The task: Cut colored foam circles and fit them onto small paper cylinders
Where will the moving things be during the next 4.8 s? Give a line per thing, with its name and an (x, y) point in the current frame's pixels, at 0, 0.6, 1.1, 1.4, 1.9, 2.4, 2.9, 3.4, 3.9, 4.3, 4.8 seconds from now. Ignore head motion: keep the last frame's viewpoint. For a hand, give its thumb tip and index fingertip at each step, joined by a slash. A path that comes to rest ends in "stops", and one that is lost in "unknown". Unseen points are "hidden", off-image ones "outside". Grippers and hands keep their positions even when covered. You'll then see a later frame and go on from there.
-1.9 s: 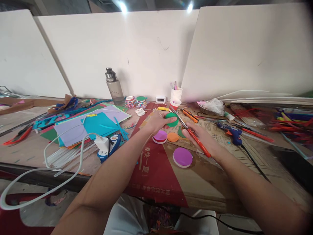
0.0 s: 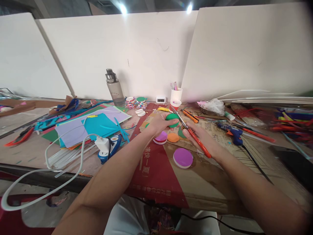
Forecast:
red and yellow scissors: (190, 131) (190, 130) (197, 132) (200, 129) (196, 127) (196, 127) (194, 128) (193, 128) (193, 129) (197, 127) (202, 131)
bright green foam circle: (172, 119) (168, 118) (161, 119) (166, 120) (174, 114) (176, 115) (175, 115) (174, 115) (173, 115) (166, 118) (164, 117)
left hand: (183, 121)/(176, 124) (178, 119)/(172, 119) (163, 120)/(161, 115) (164, 121)/(164, 117) (173, 115)/(168, 114) (176, 116)/(170, 113) (180, 118)/(175, 115) (177, 117)/(175, 115) (177, 118)/(174, 115) (169, 116)/(167, 118) (166, 116)/(162, 117)
right hand: (181, 131)/(185, 135) (182, 131)/(188, 136) (189, 127)/(193, 130) (196, 127)/(199, 128) (184, 127)/(188, 129) (184, 127)/(186, 131) (184, 127)/(185, 131) (184, 128)/(189, 134) (183, 129)/(190, 135) (188, 126)/(192, 130) (202, 132)/(203, 130)

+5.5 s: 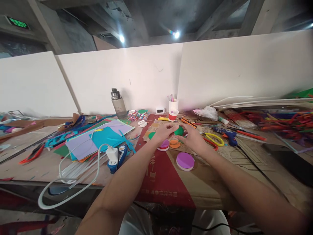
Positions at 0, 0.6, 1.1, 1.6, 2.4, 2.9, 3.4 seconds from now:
small purple-topped paper cylinder: (165, 133) (165, 133) hidden hidden hidden hidden (176, 126)
left hand: (178, 127)/(175, 131) (160, 131)/(160, 132) (167, 127)/(168, 128) (175, 123)/(174, 125) (180, 127)/(178, 127) (174, 119)/(182, 124) (181, 128)/(180, 120)
right hand: (176, 136)/(176, 126) (172, 134)/(173, 130) (173, 132)/(175, 122) (175, 130)/(174, 120) (177, 128)/(179, 129) (176, 128)/(177, 127) (181, 120)/(175, 125)

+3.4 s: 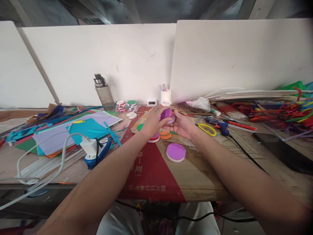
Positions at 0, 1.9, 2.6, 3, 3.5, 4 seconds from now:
orange foam circle: (165, 135) (166, 134) (164, 118) (166, 118) (169, 119) (171, 120)
left hand: (171, 118)/(170, 109) (167, 140)/(166, 132) (163, 106)/(168, 112) (168, 111)/(169, 109) (169, 113)/(170, 110) (173, 112)/(172, 113)
right hand: (172, 109)/(166, 115) (170, 118)/(165, 117) (169, 116)/(162, 115) (166, 117)/(168, 102) (165, 118)/(167, 105) (173, 111)/(173, 112)

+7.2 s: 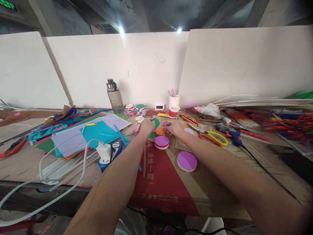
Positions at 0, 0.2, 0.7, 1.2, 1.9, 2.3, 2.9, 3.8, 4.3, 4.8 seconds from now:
bright green foam circle: (156, 123) (156, 123) (156, 123) (156, 124) (157, 122) (165, 125) (173, 138) stops
orange foam circle: (160, 131) (160, 131) (161, 132) (160, 132) (161, 131) (174, 125) (189, 142) (189, 130) (182, 122) (183, 123)
left hand: (156, 124)/(156, 124) (156, 124)/(156, 123) (157, 124)/(156, 124) (156, 125)/(156, 125) (156, 121)/(157, 123) (164, 122)/(167, 122) (173, 129)/(175, 129) (193, 126)/(190, 130) (186, 123)/(188, 122) (189, 122)/(187, 124)
right hand: (162, 129)/(164, 128) (163, 129)/(164, 129) (163, 132)/(164, 130) (164, 132)/(161, 130) (164, 130)/(165, 128) (175, 123)/(177, 123) (184, 138)/(188, 132) (190, 119)/(189, 122) (185, 122)/(184, 124) (187, 122)/(184, 124)

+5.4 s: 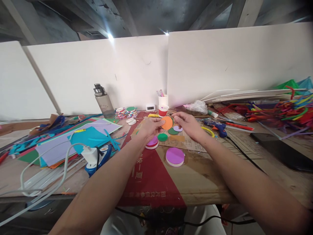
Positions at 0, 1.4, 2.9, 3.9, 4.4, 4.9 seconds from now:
red and yellow scissors: (207, 131) (176, 125) (176, 129) (179, 129) (179, 129) (182, 124)
orange foam circle: (167, 123) (157, 113) (160, 115) (160, 115) (160, 116) (165, 122)
dark green foam circle: (171, 121) (158, 110) hidden hidden hidden hidden
left hand: (168, 122)/(165, 123) (155, 112)/(152, 114) (158, 113)/(155, 115) (161, 113)/(156, 115) (162, 115)/(156, 115) (167, 120)/(160, 119)
right hand: (175, 117)/(171, 119) (168, 128)/(170, 119) (168, 129)/(170, 131) (170, 128)/(173, 131) (170, 129)/(178, 133) unknown

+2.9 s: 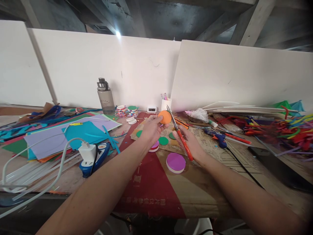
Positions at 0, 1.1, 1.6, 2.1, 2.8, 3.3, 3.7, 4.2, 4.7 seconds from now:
red and yellow scissors: (180, 134) (183, 134) (183, 134) (188, 130) (195, 124) (191, 127) (194, 126) (187, 133) (188, 131)
orange foam circle: (165, 117) (165, 118) (165, 119) (169, 125) (175, 127) (168, 120) (171, 124) (167, 119) (168, 119)
dark green foam circle: hidden hidden hidden hidden hidden hidden hidden (172, 119) (163, 117)
left hand: (163, 116)/(160, 118) (167, 116)/(161, 118) (168, 118)/(161, 118) (172, 124)/(165, 122) (181, 125)/(176, 126) (174, 119)/(169, 120) (178, 123)/(172, 123) (173, 117)/(169, 118) (174, 118)/(168, 117)
right hand: (172, 133)/(173, 135) (175, 133)/(177, 136) (175, 134)/(181, 138) unknown

